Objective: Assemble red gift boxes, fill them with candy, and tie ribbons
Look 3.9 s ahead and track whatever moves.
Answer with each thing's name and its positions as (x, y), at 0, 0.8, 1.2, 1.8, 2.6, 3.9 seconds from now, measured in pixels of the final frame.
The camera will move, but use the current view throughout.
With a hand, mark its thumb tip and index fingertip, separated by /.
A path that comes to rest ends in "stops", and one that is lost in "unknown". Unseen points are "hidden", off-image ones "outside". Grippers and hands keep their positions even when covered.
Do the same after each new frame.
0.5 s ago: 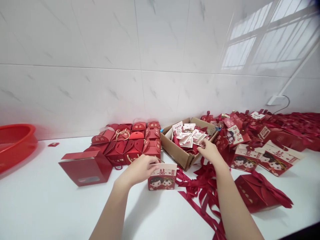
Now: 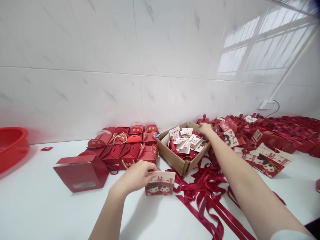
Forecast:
red and cream gift box with cartoon couple: (161, 184) (158, 189) (158, 189) (157, 192) stops
red strap handle with gold studs: hidden (202, 122) (193, 139) (172, 155) (158, 171) (159, 182)
left hand: (155, 174)/(157, 178) (152, 176)/(153, 183) (152, 175)/(154, 181) (160, 174)/(163, 171) (148, 178)/(149, 180) (153, 182)/(158, 184)
right hand: (195, 125)/(196, 123) (200, 121)/(203, 119) (195, 136)/(203, 125) (174, 151)/(182, 143) (154, 175)/(157, 172) (160, 186)/(162, 191)

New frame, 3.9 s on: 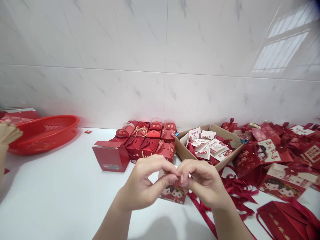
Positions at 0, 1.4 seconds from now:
red strap handle with gold studs: (179, 177) (182, 184)
left hand: (174, 176)/(179, 179) (171, 190)/(190, 197)
right hand: (180, 182)/(182, 187) (187, 194)/(187, 203)

